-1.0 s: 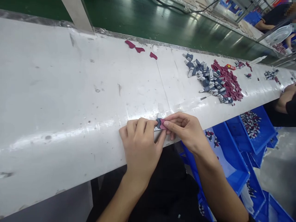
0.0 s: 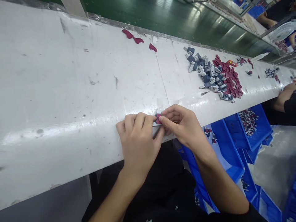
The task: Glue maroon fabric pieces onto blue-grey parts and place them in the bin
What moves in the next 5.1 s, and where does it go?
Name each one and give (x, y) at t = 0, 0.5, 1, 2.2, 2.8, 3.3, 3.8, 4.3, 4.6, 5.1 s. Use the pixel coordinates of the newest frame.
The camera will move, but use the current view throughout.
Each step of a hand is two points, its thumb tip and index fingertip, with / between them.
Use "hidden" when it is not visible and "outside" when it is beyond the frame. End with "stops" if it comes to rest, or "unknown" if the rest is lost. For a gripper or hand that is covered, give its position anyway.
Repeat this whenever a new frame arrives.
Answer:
blue-grey plastic part with white ends: (156, 120) (157, 120) (157, 119) (159, 120) (166, 123) (167, 126) (168, 127) (168, 126) (168, 125) (166, 124)
maroon fabric piece: (158, 118) (159, 118) (159, 118) (161, 119) (166, 130) (168, 133) (168, 133) (166, 131) (168, 128) (167, 129)
left hand: (160, 122)/(156, 122) (159, 123)/(158, 124) (158, 123)/(158, 125) (158, 122)/(159, 122) (164, 125)/(165, 125) (163, 127)/(167, 126) (165, 129)/(166, 138) (168, 133)/(163, 144) (165, 131)/(160, 144) (164, 130)/(166, 135)
right hand: (154, 118)/(161, 118) (158, 117)/(161, 121) (155, 117)/(160, 120) (159, 119)/(164, 118) (169, 121)/(167, 127) (170, 123)/(170, 130) (172, 123)/(172, 134) (171, 121)/(175, 134) (174, 118)/(174, 134) (168, 125)/(177, 137)

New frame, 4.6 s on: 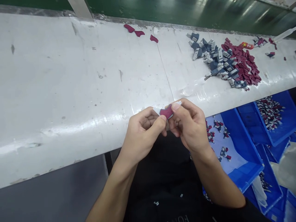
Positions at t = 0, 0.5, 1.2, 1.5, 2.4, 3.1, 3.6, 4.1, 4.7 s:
blue-grey plastic part with white ends: (166, 110) (165, 109) (163, 110) (163, 110) (175, 118) (186, 130) (199, 128) hidden hidden
maroon fabric piece: (166, 113) (166, 113) (167, 111) (166, 111) (174, 123) (188, 135) (202, 130) hidden hidden
left hand: (165, 117)/(160, 129) (164, 116)/(165, 121) (163, 115)/(167, 121) (162, 114)/(165, 121) (178, 132)/(172, 137) (183, 128)/(184, 142) (199, 131)/(190, 138) (182, 107)/(174, 106) (177, 111)/(176, 112)
right hand: (171, 101)/(173, 118) (164, 108)/(176, 121) (162, 107)/(172, 121) (163, 107)/(172, 119) (176, 116)/(186, 130) (197, 121)/(194, 136) (207, 132)/(201, 133) (203, 118)/(203, 119) (227, 80)/(223, 72)

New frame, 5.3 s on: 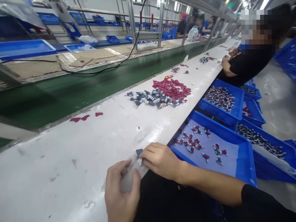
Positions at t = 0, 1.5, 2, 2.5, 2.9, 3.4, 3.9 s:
blue-grey plastic part with white ends: (139, 154) (120, 174) stops
clear glue bottle: (140, 134) (130, 150) (125, 155) (125, 154) (126, 153) (125, 152) (126, 155)
left hand: (132, 169)/(130, 163) (127, 174)/(118, 176) stops
right hand: (141, 159)/(140, 159) (118, 155)/(132, 151) (113, 162)/(130, 157) (114, 159)/(130, 156) (116, 156)/(132, 153) (116, 154)/(131, 152) (117, 157)/(132, 155)

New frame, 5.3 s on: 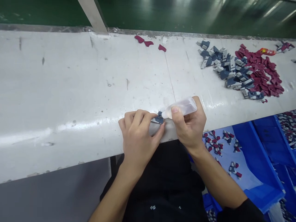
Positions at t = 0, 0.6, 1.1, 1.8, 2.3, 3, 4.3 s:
blue-grey plastic part with white ends: (158, 118) (158, 116) (158, 117) (156, 119) (156, 120) (146, 123) (151, 118)
clear glue bottle: (182, 108) (202, 98) (210, 88) (198, 94) stops
right hand: (171, 107)/(182, 114) (190, 97)/(200, 97) (201, 92)/(212, 83) (172, 114)/(173, 114) (159, 109)/(163, 111) (165, 109)/(165, 107) (150, 90)/(152, 93)

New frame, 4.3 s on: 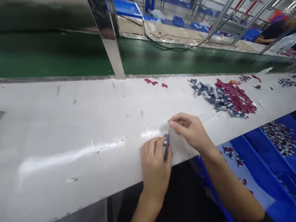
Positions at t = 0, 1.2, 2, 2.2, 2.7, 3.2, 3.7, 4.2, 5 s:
right hand: (167, 118)/(167, 120) (172, 139)/(167, 140) (177, 137)/(168, 136) (178, 139)/(167, 138) (184, 127)/(179, 128) (184, 119)/(183, 121) (178, 142)/(185, 148) (180, 142)/(188, 146) (170, 94)/(167, 91)

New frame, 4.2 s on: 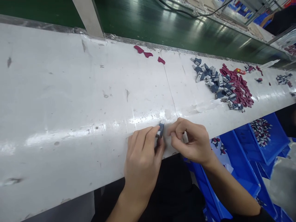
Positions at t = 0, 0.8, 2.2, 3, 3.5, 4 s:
maroon fabric piece: (161, 60) (161, 60) (175, 122) (177, 135) (177, 141) (180, 139)
left hand: (159, 137)/(162, 129) (159, 137)/(159, 135) (165, 138)/(159, 139) stops
right hand: (173, 136)/(183, 143) (167, 74)/(164, 69) (175, 124)/(171, 121) (175, 133)/(175, 126) (175, 137)/(176, 132) (179, 137)/(178, 138)

